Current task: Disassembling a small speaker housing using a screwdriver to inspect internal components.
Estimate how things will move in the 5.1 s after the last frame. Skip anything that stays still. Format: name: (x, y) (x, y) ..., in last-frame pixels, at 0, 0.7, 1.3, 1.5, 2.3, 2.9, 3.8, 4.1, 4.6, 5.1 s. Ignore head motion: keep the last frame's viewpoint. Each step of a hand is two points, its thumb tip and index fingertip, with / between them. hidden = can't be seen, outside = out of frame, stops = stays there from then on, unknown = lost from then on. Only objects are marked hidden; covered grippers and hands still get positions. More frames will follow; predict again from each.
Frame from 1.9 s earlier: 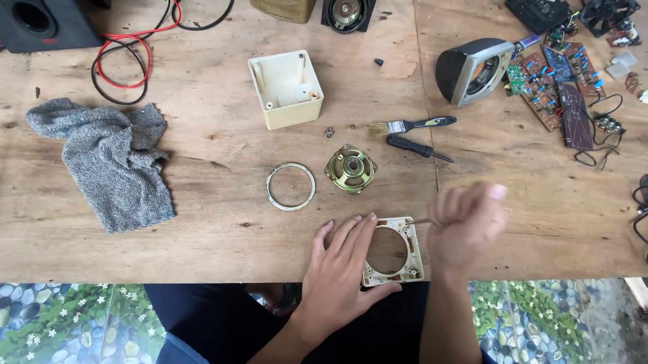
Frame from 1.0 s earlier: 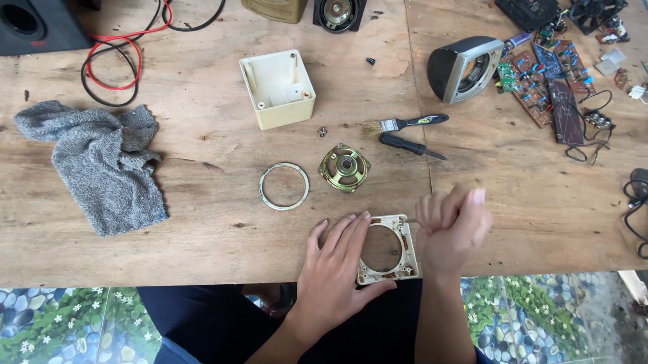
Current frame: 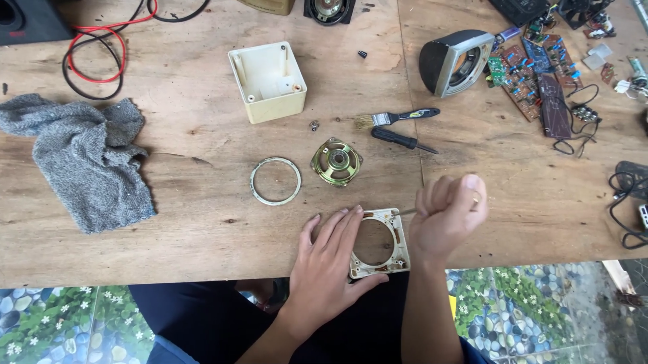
clear-handled tester screwdriver: (413, 210) (406, 230) (429, 220) (418, 216) hidden hidden (423, 187) (415, 191) stops
right hand: (470, 175)/(453, 207) (427, 225)/(398, 231) (463, 203)/(423, 217) (450, 198)/(419, 216) (447, 187)/(423, 222) (452, 200)/(426, 222) (435, 182)/(439, 179) (442, 185)/(424, 181) (413, 186)/(440, 183) (393, 195)/(418, 185)

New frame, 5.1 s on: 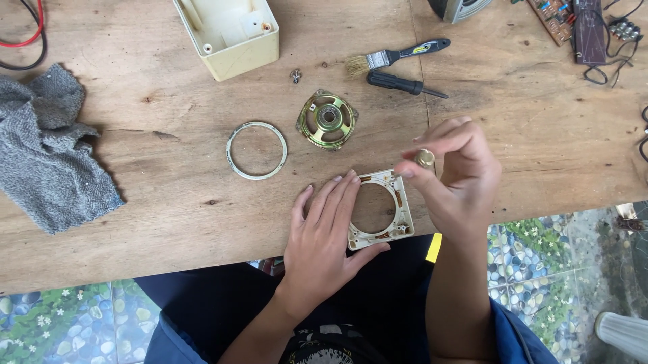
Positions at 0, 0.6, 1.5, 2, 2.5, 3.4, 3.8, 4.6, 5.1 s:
clear-handled tester screwdriver: (421, 161) (434, 162) (401, 147) (435, 146) (427, 138) (418, 156) (433, 148) (448, 167) (454, 152)
right hand: (396, 166)/(426, 154) (427, 163)/(444, 156) (392, 149)/(392, 152) (440, 144)/(414, 143) (404, 143)/(418, 146) (395, 164)/(406, 151) (410, 154)/(416, 142) (407, 164)/(429, 164) (425, 148)/(429, 153)

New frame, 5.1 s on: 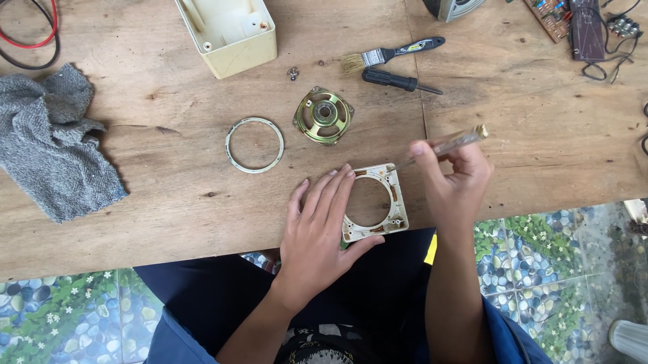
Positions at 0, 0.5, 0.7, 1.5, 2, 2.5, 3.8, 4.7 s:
white square speaker faceplate: (370, 202) (354, 188) (353, 188) (351, 184) (351, 189) stops
clear-handled tester screwdriver: (446, 147) (438, 151) (433, 160) (428, 176) (453, 170) stops
left hand: (386, 236)/(353, 174) (378, 227)/(335, 162) (364, 201)/(354, 168) (362, 206)/(363, 213) (322, 214)/(323, 237) (316, 221)/(335, 229) (324, 232)/(330, 219) (366, 208)/(342, 170)
right hand: (417, 143)/(422, 148) (436, 139)/(414, 152) (430, 151)/(411, 164) (434, 166)/(414, 176) (463, 158)/(437, 170) (459, 156)/(434, 171) (462, 157)/(436, 169) (461, 155)/(437, 166)

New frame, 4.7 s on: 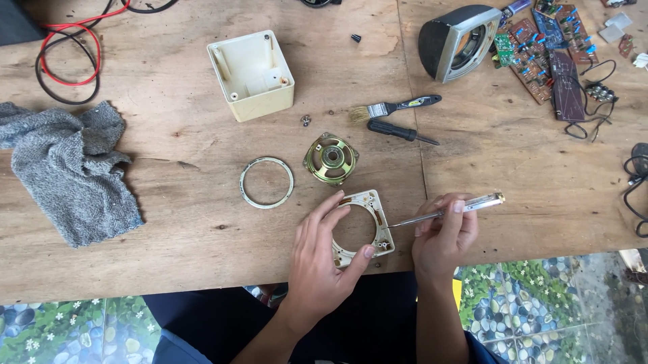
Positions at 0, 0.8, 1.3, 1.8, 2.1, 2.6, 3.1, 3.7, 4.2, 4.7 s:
white square speaker faceplate: (356, 227) (358, 230) (361, 228) (368, 215) (367, 216) (367, 218) (367, 222) (359, 222) stops
clear-handled tester screwdriver: (450, 210) (439, 207) (427, 199) (414, 200) (411, 198) (409, 198) (416, 200) (422, 206) (442, 228) (443, 218)
left hand: (370, 246)/(348, 209) (371, 247)/(350, 208) (371, 248)/(348, 206) (372, 247)/(340, 195) (372, 248)/(341, 197) (365, 247)/(336, 195) (362, 247)/(334, 197) stops
right hand: (458, 201)/(435, 209) (442, 197)/(429, 204) (438, 202)/(413, 193) (412, 208)/(403, 185) (411, 209)/(403, 182) (412, 211)/(400, 181) (421, 213)/(409, 183) (435, 209)/(424, 200) (441, 213)/(433, 219) (446, 208)/(436, 203)

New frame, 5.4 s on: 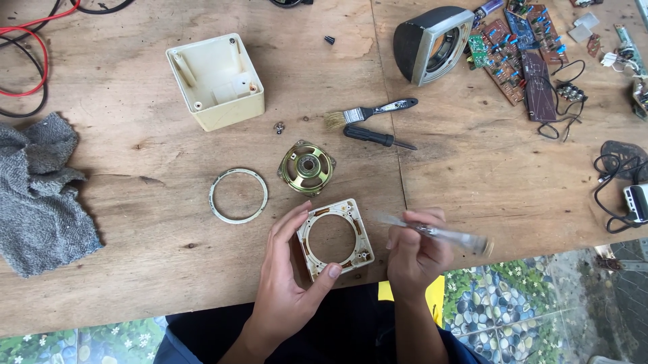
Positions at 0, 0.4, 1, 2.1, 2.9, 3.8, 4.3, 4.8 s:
clear-handled tester screwdriver: (435, 233) (444, 211) (345, 239) (339, 233) (352, 247) (351, 242) (353, 249) (348, 240)
left hand: (336, 263)/(308, 213) (335, 262)/(307, 212) (325, 261)/(327, 237) (309, 256)/(308, 236) (324, 270)/(318, 279) (317, 260)/(318, 248) (317, 266)/(318, 267) (309, 258)/(310, 236)
right hand: (412, 228)/(402, 220) (422, 222)/(411, 213) (338, 249)/(344, 232) (340, 234)/(349, 218) (364, 213)/(383, 243) (373, 212)/(386, 244) (373, 217)/(387, 249) (372, 217)/(369, 238)

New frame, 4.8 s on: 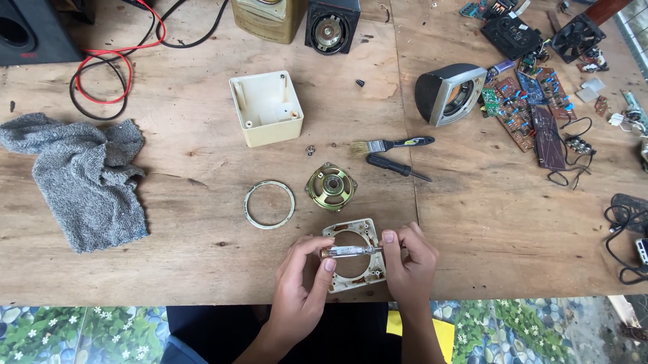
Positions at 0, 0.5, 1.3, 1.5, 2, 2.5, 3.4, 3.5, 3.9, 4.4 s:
clear-handled tester screwdriver: (366, 250) (363, 252) (362, 251) (362, 250) (362, 250) (359, 257) (359, 270) (359, 262) (360, 273) (363, 271)
left hand: (330, 261)/(332, 241) (327, 262)/(329, 247) (326, 262)/(326, 243) (330, 262)/(326, 242) (330, 263)/(326, 242) (323, 261)/(327, 244) (323, 263)/(329, 274) (321, 259)/(324, 250) (323, 260)/(334, 271) (333, 268)/(338, 272)
right hand: (389, 231)/(384, 252) (392, 230)/(384, 249) (397, 230)/(389, 245) (396, 230)/(390, 243) (400, 231)/(392, 240) (397, 232)/(393, 244) (394, 244)/(397, 250) (395, 243)/(398, 249) (396, 241)/(399, 249) (400, 240)/(401, 248)

